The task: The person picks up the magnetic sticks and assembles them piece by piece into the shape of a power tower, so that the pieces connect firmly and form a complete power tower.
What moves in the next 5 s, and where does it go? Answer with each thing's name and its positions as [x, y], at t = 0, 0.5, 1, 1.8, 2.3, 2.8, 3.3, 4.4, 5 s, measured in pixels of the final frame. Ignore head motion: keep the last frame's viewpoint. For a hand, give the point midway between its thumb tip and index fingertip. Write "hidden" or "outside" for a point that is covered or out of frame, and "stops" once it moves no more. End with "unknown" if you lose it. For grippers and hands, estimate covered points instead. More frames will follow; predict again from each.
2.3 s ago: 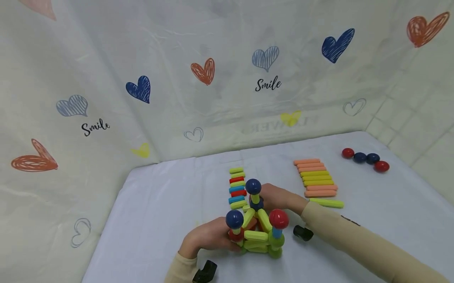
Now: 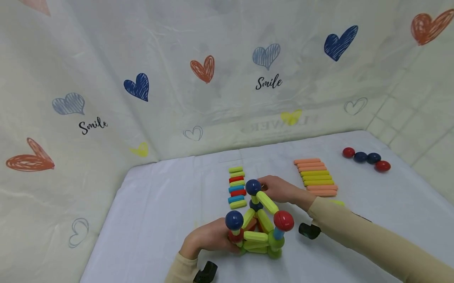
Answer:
short lime-green magnetic stick: [267, 202] [267, 202] [268, 202] [268, 202] [271, 211] [272, 217] [273, 217] [281, 220] [282, 221]
short red magnetic stick: [238, 193] [238, 193] [247, 194] [246, 179] [260, 194] [267, 173] [256, 189] [257, 199] [257, 199]
left hand: [251, 243] [251, 244] [254, 242] [255, 241] [249, 231] [249, 225] stops
right hand: [258, 195] [251, 195] [265, 197] [257, 189] [269, 200] [275, 177] [264, 189] [263, 187] [310, 214]

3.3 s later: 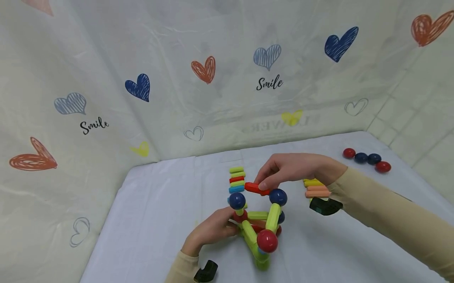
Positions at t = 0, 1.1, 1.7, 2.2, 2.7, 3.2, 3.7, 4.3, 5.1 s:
magnetic stick-and-ball tower: [260, 227] [261, 226] [261, 225] [260, 225] [259, 226] [258, 225] [256, 228] [255, 235] [255, 234]
short lime-green magnetic stick: [273, 217] [281, 220] [282, 221] [280, 221] [275, 219] [272, 216] [271, 216] [270, 222] [270, 222]
short red magnetic stick: [257, 189] [257, 199] [258, 200] [258, 200] [257, 198] [257, 199] [253, 203] [247, 212] [247, 212]
left hand: [250, 225] [250, 226] [250, 227] [250, 227] [250, 227] [251, 227] [247, 232] [243, 245] [244, 245]
right hand: [265, 189] [264, 187] [310, 215] [285, 258] [273, 253] [265, 248] [271, 251] [261, 188] [256, 209]

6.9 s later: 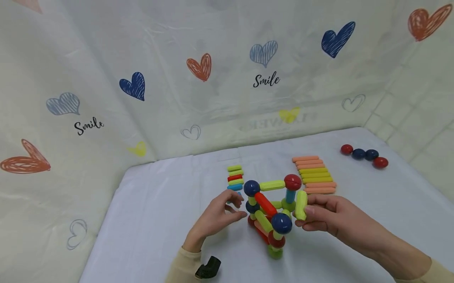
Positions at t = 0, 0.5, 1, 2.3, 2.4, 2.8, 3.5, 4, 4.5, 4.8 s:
short lime-green magnetic stick: [272, 185] [272, 185] [273, 186] [272, 187] [272, 187] [272, 186] [260, 193] [263, 188] stops
short lime-green magnetic stick: [301, 205] [291, 202] [289, 203] [288, 202] [287, 202] [288, 202] [282, 201] [281, 199] stops
long lime-green magnetic stick: [326, 202] [326, 202] [326, 202] [326, 202] [326, 201] [325, 200] [324, 199] [322, 204] [299, 217] [288, 213]
left hand: [251, 210] [255, 207] [256, 207] [271, 214] [255, 200] [254, 201] [256, 217] [255, 211] [253, 208] [254, 208]
right hand: [306, 207] [298, 206] [296, 205] [296, 205] [298, 207] [318, 194] [334, 207] [335, 211] [305, 218] [291, 215]

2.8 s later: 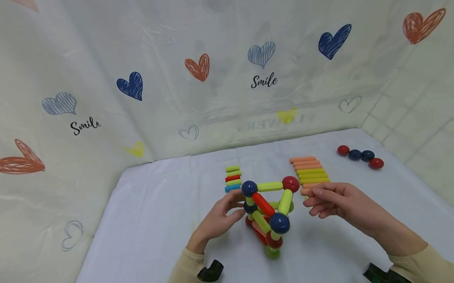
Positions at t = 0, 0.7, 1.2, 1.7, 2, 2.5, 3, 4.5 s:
magnetic stick-and-ball tower: [269, 215] [266, 218] [264, 216] [263, 214] [263, 214] [262, 214] [262, 214] [261, 203]
short lime-green magnetic stick: [270, 186] [258, 193] [261, 188] [260, 186] [260, 186] [260, 186] [260, 186] [264, 179]
short red magnetic stick: [263, 205] [262, 213] [259, 208] [255, 205] [256, 205] [255, 205] [255, 205] [249, 191]
short lime-green magnetic stick: [285, 202] [279, 201] [279, 199] [276, 199] [276, 199] [277, 199] [276, 199] [270, 196]
long lime-green magnetic stick: [324, 200] [322, 200] [320, 204] [297, 217] [285, 213] [280, 214] hidden [270, 209]
left hand: [252, 201] [254, 218] [253, 211] [251, 208] [251, 208] [251, 208] [251, 208] [262, 227]
right hand: [315, 194] [331, 207] [332, 211] [303, 218] [289, 215] [282, 211] [280, 210] [278, 209]

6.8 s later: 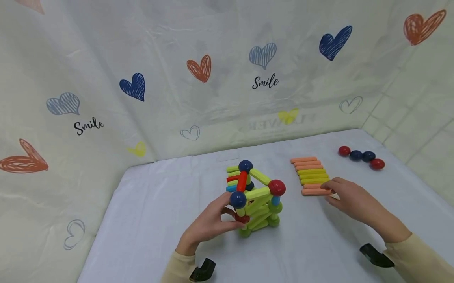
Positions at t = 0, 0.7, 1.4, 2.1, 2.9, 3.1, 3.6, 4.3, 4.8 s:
magnetic stick-and-ball tower: [256, 200] [248, 195] [248, 195] [250, 197] [254, 202] [254, 202] [254, 201] [265, 201] [273, 202]
short lime-green magnetic stick: [260, 177] [257, 174] [257, 173] [262, 181] [264, 189] [264, 188] [263, 188] [272, 193] [278, 196]
short red magnetic stick: [242, 182] [239, 171] [239, 171] [244, 174] [252, 175] [252, 175] [252, 175] [267, 175] [278, 179]
short lime-green magnetic stick: [258, 193] [245, 185] [245, 185] [246, 191] [243, 190] [243, 190] [243, 189] [251, 186] [259, 185]
long lime-green magnetic stick: [258, 204] [247, 195] [247, 195] [246, 200] [244, 202] [243, 202] [244, 201] hidden hidden
long peach magnetic stick: [317, 192] [317, 198] [280, 179] [274, 194] [268, 208] [268, 208] [268, 206] [272, 206] [276, 208]
long peach magnetic stick: [314, 186] [314, 186] [314, 186] [314, 186] [314, 186] [314, 186] [315, 186] [313, 193] [304, 195]
left hand: [251, 213] [240, 208] [244, 211] [246, 211] [246, 220] [257, 234] [250, 223] [249, 192] [265, 209]
right hand: [329, 197] [326, 200] [286, 184] [268, 193] [288, 192] [308, 189] [326, 195] [324, 197] [307, 192]

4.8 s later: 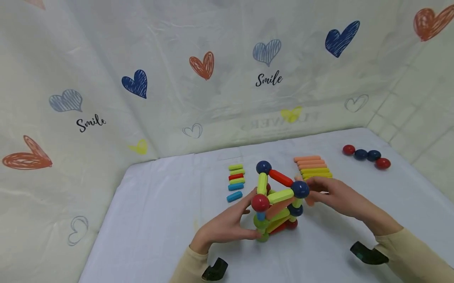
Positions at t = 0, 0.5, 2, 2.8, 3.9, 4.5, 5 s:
magnetic stick-and-ball tower: [276, 202] [274, 201] [274, 201] [273, 202] [271, 214] [280, 191] [284, 184]
short lime-green magnetic stick: [281, 196] [276, 196] [274, 196] [273, 195] [279, 208] [289, 170] [289, 162]
short red magnetic stick: [281, 178] [284, 181] [285, 182] [284, 181] [272, 189] [269, 169] [271, 165]
short lime-green magnetic stick: [262, 184] [264, 179] [264, 179] [264, 179] [256, 202] [280, 184] [285, 177]
long peach magnetic stick: [279, 208] [274, 207] [274, 207] [273, 207] [281, 218] [286, 176] [284, 168]
long peach magnetic stick: [309, 197] hidden [282, 188] [281, 189] [270, 199] hidden hidden
long yellow magnetic stick: hidden hidden hidden [318, 182] [321, 187] [323, 188] [325, 188]
left hand: [268, 209] [265, 210] [271, 166] [266, 181] [263, 203] [276, 196] [280, 194]
right hand: [310, 191] [293, 190] [291, 192] [328, 187] [334, 194] stops

